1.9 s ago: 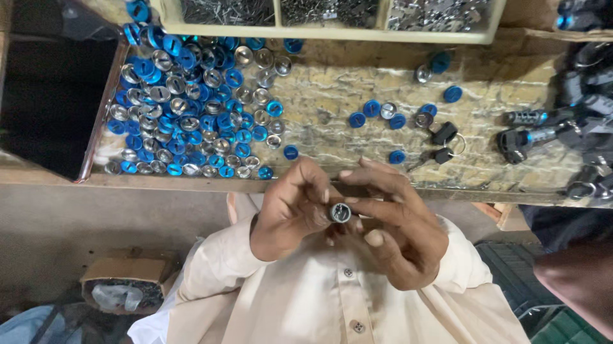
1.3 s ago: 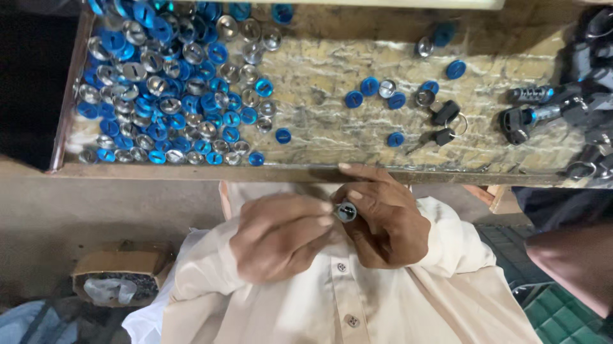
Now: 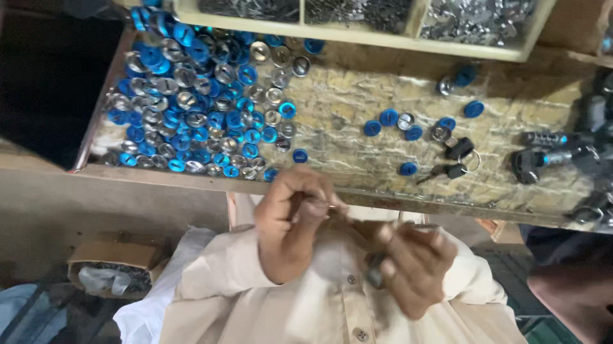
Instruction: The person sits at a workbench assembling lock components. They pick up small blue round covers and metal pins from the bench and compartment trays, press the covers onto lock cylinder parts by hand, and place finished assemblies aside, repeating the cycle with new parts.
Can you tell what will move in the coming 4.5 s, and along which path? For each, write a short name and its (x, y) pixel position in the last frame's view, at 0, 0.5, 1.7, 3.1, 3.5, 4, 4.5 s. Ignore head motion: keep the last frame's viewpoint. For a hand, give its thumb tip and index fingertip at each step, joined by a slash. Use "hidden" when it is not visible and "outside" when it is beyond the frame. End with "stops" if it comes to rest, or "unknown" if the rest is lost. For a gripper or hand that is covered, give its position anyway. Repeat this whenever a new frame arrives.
grey lock cylinder: (375, 269) (366, 277) (360, 230) (355, 231) (369, 214) (367, 224) (376, 220)
tiny metal lock part: (331, 208) (357, 242) (341, 228) (347, 223) (363, 209) (361, 213) (359, 217)
left hand: (326, 197)/(330, 191) (347, 242)/(349, 232) (333, 225)/(337, 223) (339, 233)/(334, 224) (355, 214)/(348, 209) (351, 221)/(348, 217) (349, 222)/(348, 220)
right hand: (363, 243)/(376, 255) (360, 260)/(382, 269) (373, 231)/(364, 215) (381, 234)/(365, 210) (403, 218)/(383, 198) (366, 227)/(379, 205) (374, 220)/(382, 199)

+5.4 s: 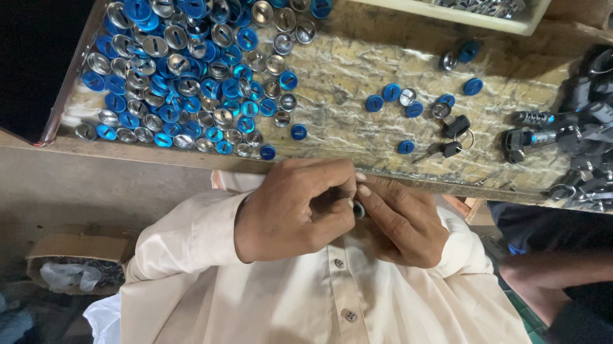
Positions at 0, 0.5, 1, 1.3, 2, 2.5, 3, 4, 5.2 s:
grey lock cylinder: (357, 209) (341, 203) (378, 185) (362, 183) (325, 178) (351, 183) (332, 211) (335, 170) (339, 189)
blue round lock cover: hidden hidden hidden hidden (371, 175) (377, 183) (337, 208) (341, 172) hidden
left hand: (338, 210)/(333, 201) (348, 204)/(350, 178) (363, 197)/(364, 196) (363, 191)/(371, 186) (327, 189)/(321, 178) (345, 185)/(346, 174) (335, 206)/(334, 181) (340, 173)/(340, 159) (316, 188)/(332, 180)
right hand: (365, 219)/(371, 187) (344, 228)/(349, 203) outside outside (380, 185)/(388, 164) (378, 196)/(388, 174) (357, 224)/(351, 210) outside (364, 210)/(385, 187)

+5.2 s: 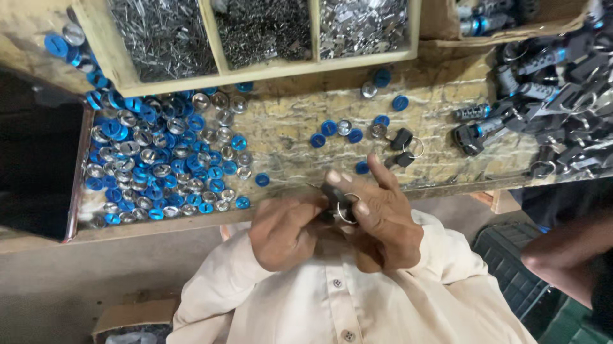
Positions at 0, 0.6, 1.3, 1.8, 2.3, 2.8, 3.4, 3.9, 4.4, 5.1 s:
pair of black-headed keys on a ring: (404, 149) (404, 149) (404, 149) (404, 149) (398, 155) (414, 154) (344, 213) (337, 204) (349, 198) (410, 140)
grey lock cylinder: hidden hidden hidden (346, 240) (311, 237) (318, 212) (321, 216) (315, 194) (307, 195) (317, 214)
blue round lock cover: hidden hidden hidden (341, 244) (302, 235) (317, 211) (321, 212) (317, 187) (320, 185) (339, 176)
left hand: (307, 218)/(314, 209) (329, 240)/(282, 170) (339, 230)/(319, 183) (344, 253)/(342, 218) (310, 241)/(316, 208) (323, 213)/(316, 195) (324, 218)/(313, 196) (318, 200)/(309, 182) (311, 204)/(303, 180) (308, 225)/(300, 194)
right hand: (356, 229)/(353, 207) (595, 130)/outside outside (349, 238)/(362, 232) (396, 149)/(407, 127) (428, 154)/(416, 143) (348, 230)/(351, 221) (340, 223)/(351, 205) (349, 216)/(351, 192) (358, 225)/(359, 187)

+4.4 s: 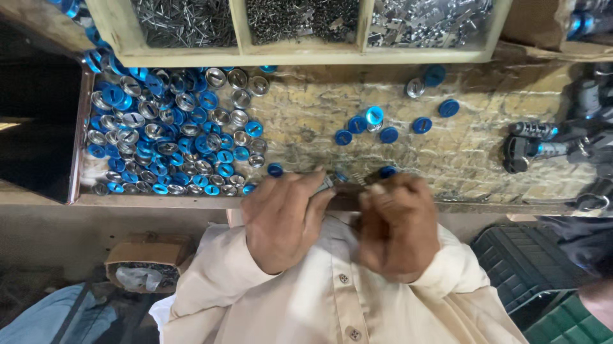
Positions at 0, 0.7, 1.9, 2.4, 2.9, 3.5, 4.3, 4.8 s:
pair of black-headed keys on a ring: (369, 196) (454, 148) stops
grey lock cylinder: (324, 184) (332, 207) (367, 207) (344, 192) (352, 195) (346, 196) (338, 234) (319, 226)
blue round lock cover: (340, 177) (364, 175) stops
blue round lock cover: hidden hidden hidden hidden hidden (378, 204) (342, 237) (324, 226)
left hand: (327, 193)/(322, 169) (321, 218)/(316, 182) (359, 223)/(360, 218) (341, 202)/(337, 200) (348, 205)/(348, 205) (341, 204)/(337, 205) (331, 241)/(333, 220) (328, 225)/(333, 208)
right hand: (364, 211)/(372, 188) (374, 226)/(384, 188) (365, 214)/(383, 199) unknown

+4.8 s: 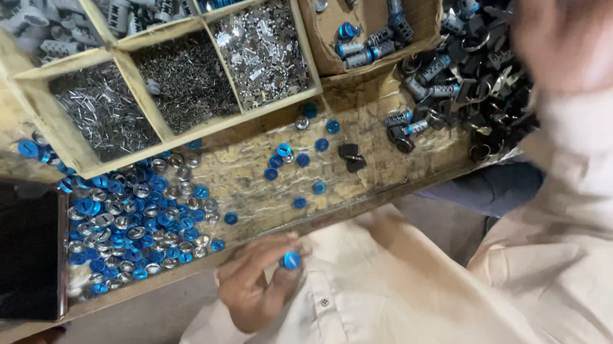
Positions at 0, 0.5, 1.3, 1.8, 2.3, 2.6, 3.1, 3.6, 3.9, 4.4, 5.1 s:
pair of black-headed keys on a ring: (351, 158) (351, 158) (351, 158) (351, 158) (351, 158) (351, 158) (388, 178) (358, 196) (344, 222) (361, 155) (317, 232)
grey lock cylinder: (288, 262) (290, 235) (311, 244) hidden hidden hidden hidden hidden hidden hidden hidden
blue round lock cover: (292, 260) (296, 234) hidden hidden hidden hidden hidden hidden hidden hidden hidden
grey lock cylinder: hidden hidden hidden hidden hidden (282, 268) (289, 247) (288, 244) (287, 241) (276, 248) (287, 241)
blue round lock cover: hidden hidden hidden hidden hidden (293, 267) (292, 248) (286, 243) (286, 241) (277, 246) (287, 240)
left hand: (295, 257)/(295, 241) (298, 236)/(294, 221) (315, 255)/(300, 230) (304, 243)/(274, 219) (307, 255)/(281, 221) (301, 272)/(299, 248) (290, 257)/(300, 236) (300, 249)/(283, 230) (298, 246)/(280, 230) (288, 253)/(270, 238) (296, 247)/(280, 231)

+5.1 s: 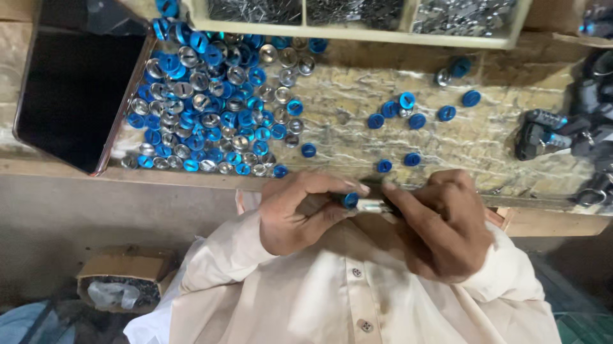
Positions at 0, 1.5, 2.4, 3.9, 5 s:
pair of black-headed keys on a ring: (388, 205) (362, 193) (484, 142) (480, 151) (480, 151)
grey lock cylinder: (342, 200) (341, 179) (323, 190) (364, 208) (368, 213)
blue round lock cover: (351, 200) (348, 173) (471, 117) stops
left hand: (346, 208)/(342, 186) (342, 182)/(340, 168) (337, 194)/(329, 175) (364, 222)/(360, 207) (361, 226)/(362, 218)
right hand: (393, 220)/(385, 190) (359, 200)/(369, 185) (475, 148)/(489, 135) (398, 214)/(380, 212) (378, 217)/(381, 207)

